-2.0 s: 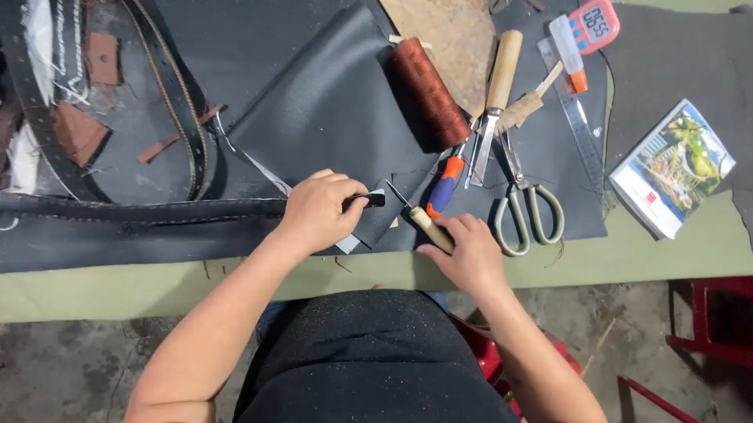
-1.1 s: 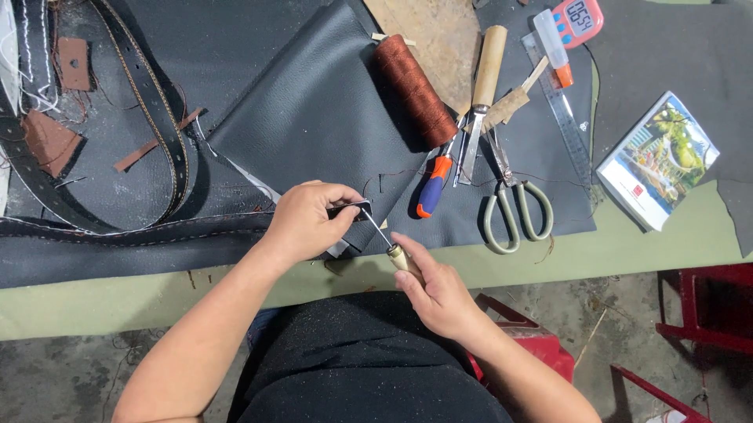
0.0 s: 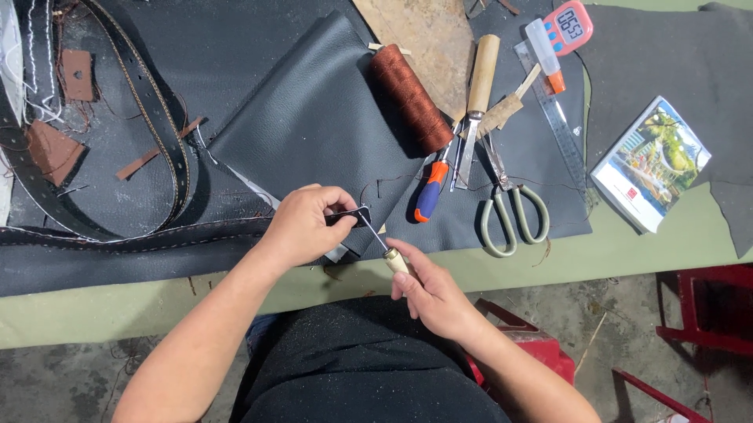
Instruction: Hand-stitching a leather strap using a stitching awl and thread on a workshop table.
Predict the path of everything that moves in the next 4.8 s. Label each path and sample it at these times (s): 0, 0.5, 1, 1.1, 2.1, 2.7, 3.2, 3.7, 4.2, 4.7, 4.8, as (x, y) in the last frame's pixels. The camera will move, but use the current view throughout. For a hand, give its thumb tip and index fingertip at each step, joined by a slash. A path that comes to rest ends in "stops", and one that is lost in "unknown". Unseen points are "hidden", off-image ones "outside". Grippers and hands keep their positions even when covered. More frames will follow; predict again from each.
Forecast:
wooden-handled stitching awl: (395, 261) (393, 259) (392, 251) (392, 251) (388, 240) (391, 243) (388, 242) (380, 235) (378, 233) (389, 238) (390, 238)
black stitched leather strap: (182, 236) (183, 237) (185, 238) (185, 238) (186, 240) (177, 243) (171, 245) (165, 246) (163, 248) (171, 250) (172, 248)
left hand: (348, 219)/(353, 212) (349, 213)/(355, 209) (349, 213)/(355, 206) (349, 213)/(355, 206) (349, 207)/(352, 200) (350, 207)/(353, 198) (349, 197)/(355, 194) (348, 199)/(356, 196) (348, 197)/(353, 194) (353, 206)/(353, 201) (357, 209)/(354, 201)
right hand: (401, 272)/(388, 242) (398, 267)/(390, 231) (394, 261)/(381, 229) (393, 261)/(381, 229) (393, 247)/(381, 224) (395, 243)/(378, 223) (388, 256)/(385, 225) (386, 241)/(379, 222) (375, 238)/(373, 217) (393, 246)/(387, 223) (392, 244)/(388, 220)

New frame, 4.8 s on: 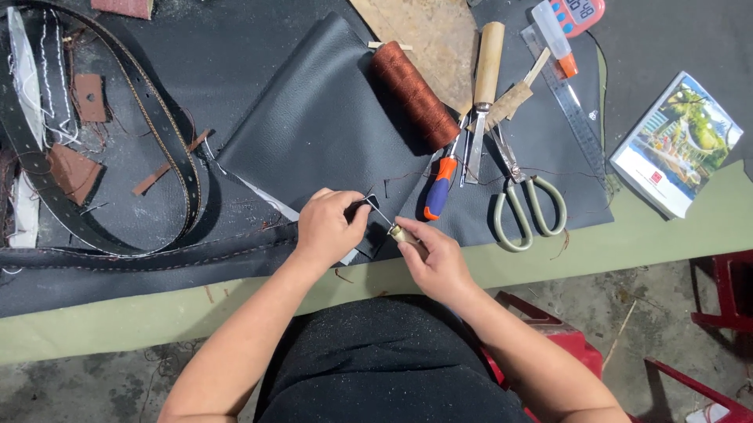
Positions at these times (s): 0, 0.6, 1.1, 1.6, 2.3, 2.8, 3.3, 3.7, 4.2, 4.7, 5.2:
wooden-handled stitching awl: (400, 235) (395, 241) (389, 241) (384, 237) (395, 242) (387, 236) (386, 245) (388, 241) (381, 234) (377, 238) (386, 238)
black stitched leather strap: (188, 256) (195, 254) (195, 254) (195, 253) (196, 258) (194, 254) (196, 251) (197, 247) stops
left hand: (366, 208)/(363, 200) (363, 205)/(361, 203) (362, 204)/(359, 203) (361, 203)/(360, 202) (359, 208)/(360, 207) (359, 207)/(360, 206) (361, 207)/(360, 208) (358, 209)/(358, 210) (353, 208)/(353, 208) (358, 209)/(353, 214) (346, 216)/(361, 196)
right hand: (402, 242)/(397, 218) (404, 239)/(384, 221) (396, 241)/(379, 218) (388, 243)/(376, 217) (401, 241)/(380, 222) (387, 248)/(379, 219) (386, 245)/(371, 212) (389, 247)/(378, 216) (379, 240)/(371, 214) (377, 243)/(372, 209) (382, 244)/(375, 209)

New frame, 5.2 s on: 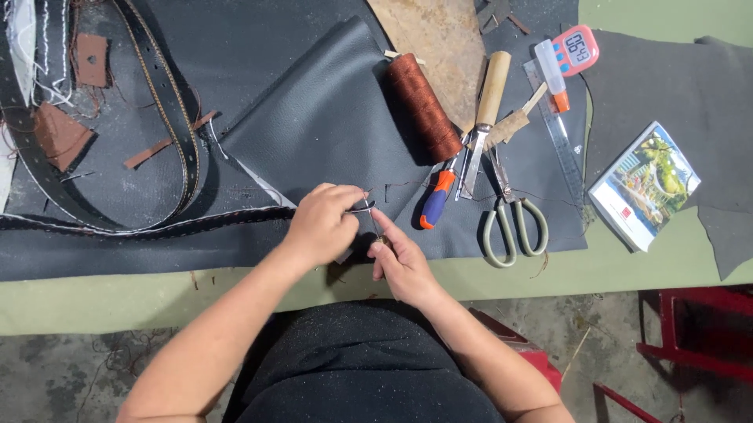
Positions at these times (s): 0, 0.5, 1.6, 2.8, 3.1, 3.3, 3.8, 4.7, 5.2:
wooden-handled stitching awl: (384, 240) (380, 245) (384, 249) (391, 255) stops
black stitched leather strap: (188, 224) (182, 226) (182, 227) (189, 240) (194, 240) (196, 241) (198, 241) (194, 222) (193, 212)
left hand: (349, 213)/(365, 196) (362, 192)/(367, 199) (359, 193)/(364, 201) (370, 201)/(382, 212) (370, 202)/(379, 217) (370, 200)/(377, 219) (365, 196)/(374, 214) (374, 218)/(370, 224) (364, 227)/(360, 232)
right hand: (379, 245)/(376, 211) (379, 249)/(375, 214) (381, 254)/(375, 221) (394, 249)/(385, 211) (391, 254)/(386, 213) (390, 255)/(385, 213) (387, 257)/(382, 216) (392, 258)/(375, 226) (382, 261)/(376, 229)

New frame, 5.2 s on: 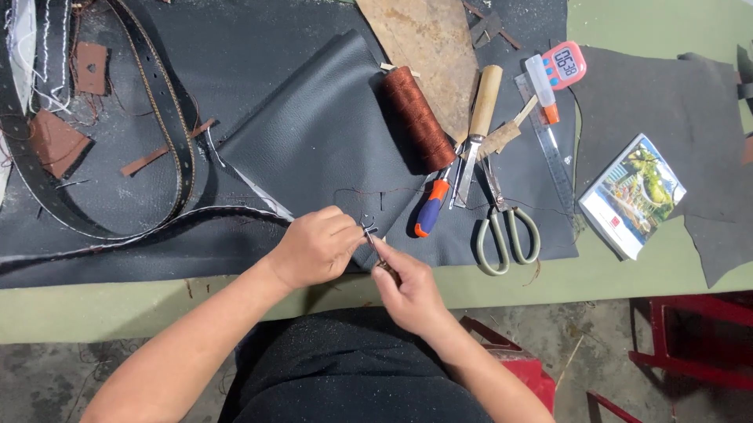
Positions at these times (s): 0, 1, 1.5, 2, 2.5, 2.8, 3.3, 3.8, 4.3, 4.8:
wooden-handled stitching awl: (385, 267) (389, 265) (389, 265) (388, 267) (388, 267) (390, 268) (391, 266) (394, 270) stops
black stitched leather strap: (191, 219) (195, 221) (193, 223) (192, 225) (193, 226) (195, 225) (195, 227) (195, 226) (198, 233) (201, 237)
left hand: (361, 234)/(357, 240) (364, 223)/(367, 220) (366, 211)/(367, 220) (369, 214)/(372, 223) (364, 210)/(365, 215) (364, 215)/(364, 218) (368, 211)/(366, 217) (368, 212)/(371, 209) (368, 222)/(384, 228) (375, 218)/(378, 231)
right hand: (378, 269)/(373, 237) (390, 258)/(381, 226) (385, 265)/(378, 231) (381, 260)/(376, 237) (382, 256)/(377, 235) (380, 258)/(377, 236) (382, 262)/(380, 238) (387, 259)/(379, 238) stops

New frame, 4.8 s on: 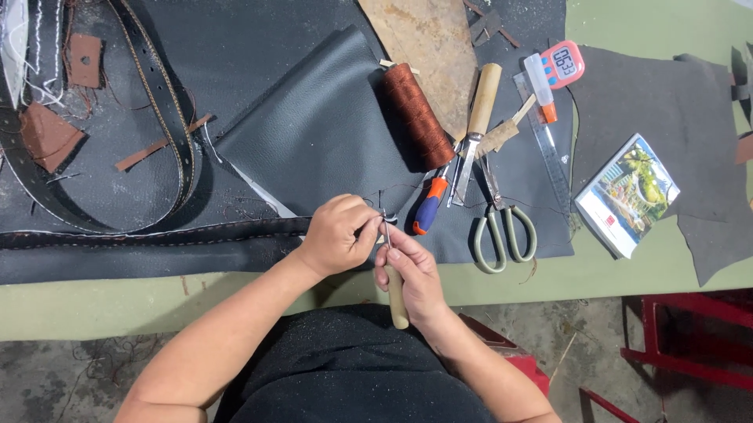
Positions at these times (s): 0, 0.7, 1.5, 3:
wooden-handled stitching awl: (393, 273) (393, 252) (398, 247) (393, 254)
left hand: (376, 215)/(379, 228) (368, 210)/(356, 228) (363, 212)/(368, 218) (365, 212)/(370, 225)

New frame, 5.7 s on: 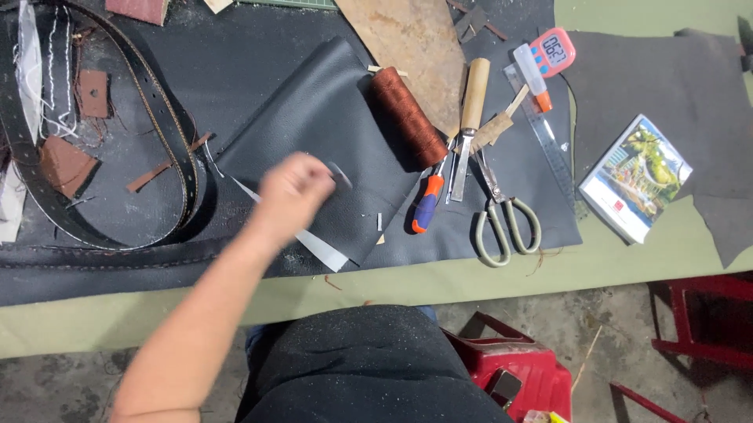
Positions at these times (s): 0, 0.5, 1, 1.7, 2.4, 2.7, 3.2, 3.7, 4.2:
wooden-handled stitching awl: hidden hidden hidden (471, 158) (449, 185) (395, 200) (332, 234) stops
black stitched leather strap: (135, 257) (215, 26) outside (401, 150) (401, 180) (401, 187) (420, 193) stops
left hand: (328, 179)/(331, 176) outside outside (329, 136)/(346, 129) (342, 183)/(347, 176) (304, 193)/(305, 186) (291, 204)/(294, 198) stops

